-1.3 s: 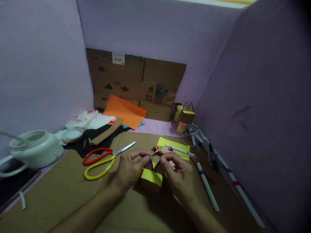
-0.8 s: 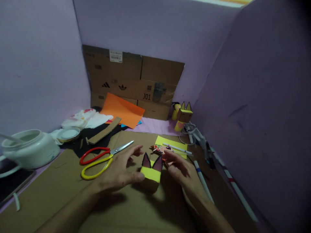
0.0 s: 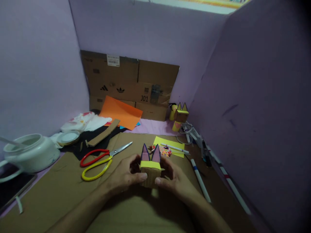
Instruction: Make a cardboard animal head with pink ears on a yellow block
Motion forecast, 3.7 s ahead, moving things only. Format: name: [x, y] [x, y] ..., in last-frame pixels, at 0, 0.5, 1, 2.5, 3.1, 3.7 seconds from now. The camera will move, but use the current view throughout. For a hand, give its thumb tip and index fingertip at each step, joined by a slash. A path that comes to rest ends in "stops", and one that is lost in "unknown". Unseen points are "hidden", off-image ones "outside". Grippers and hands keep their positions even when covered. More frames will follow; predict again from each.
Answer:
cardboard animal head with pink ears and yellow top: [151, 170] [151, 170] [151, 160] [152, 164] [150, 166] [151, 168]
left hand: [149, 176]/[150, 160] [150, 182]/[152, 160] [150, 166]/[151, 155] [153, 165]/[152, 153] [150, 164]/[148, 153] [152, 169]/[154, 162]
right hand: [156, 180]/[152, 156] [155, 179]/[152, 152] [157, 170]/[152, 151] [155, 164]/[149, 156] [154, 167]/[150, 157] [155, 169]/[152, 159]

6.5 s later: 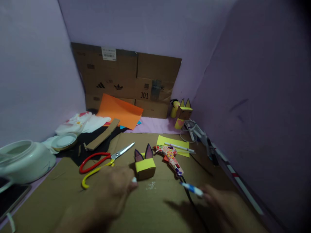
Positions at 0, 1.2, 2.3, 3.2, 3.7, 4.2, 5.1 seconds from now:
cardboard animal head with pink ears and yellow top: [145, 166] [150, 168] [154, 175] stops
white marker with blue band: hidden [202, 157] [189, 164] [191, 165] [192, 165] stops
small white marker cap: [134, 181] [123, 164] stops
left hand: [138, 183]/[132, 193] [151, 175]/[152, 160] [154, 182]/[156, 166] stops

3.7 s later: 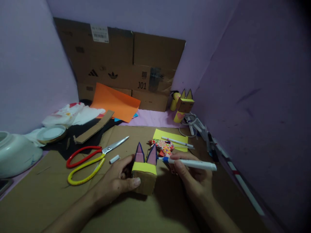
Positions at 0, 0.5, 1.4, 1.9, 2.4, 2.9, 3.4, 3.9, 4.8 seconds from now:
white marker with blue band: [189, 163] [188, 164] [190, 162] [189, 162] [181, 164] [172, 167] [173, 166] [168, 167] [182, 165]

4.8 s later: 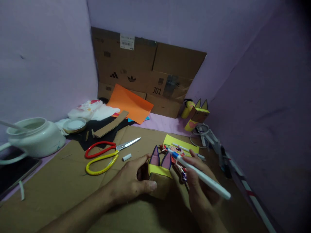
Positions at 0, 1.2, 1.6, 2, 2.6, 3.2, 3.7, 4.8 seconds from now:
cardboard animal head with pink ears and yellow top: [160, 175] hidden [156, 167] stops
white marker with blue band: [199, 173] [198, 193] [188, 179] [187, 186] stops
right hand: [186, 170]/[182, 161] [177, 184]/[177, 179] [169, 169]/[166, 168] [164, 173]/[163, 174] [164, 173]/[164, 175] [163, 172]/[163, 173] stops

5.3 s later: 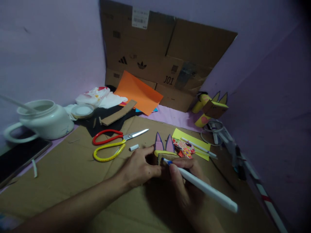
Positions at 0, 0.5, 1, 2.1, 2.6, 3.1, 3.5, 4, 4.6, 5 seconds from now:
white marker with blue band: [200, 183] [199, 182] [200, 182] [200, 183] [239, 187] [218, 183] [216, 183] stops
right hand: [173, 166]/[172, 167] [173, 166]/[172, 166] [173, 166]/[172, 167] [173, 165]/[172, 167] [201, 163]/[202, 170] [187, 166]/[189, 171] stops

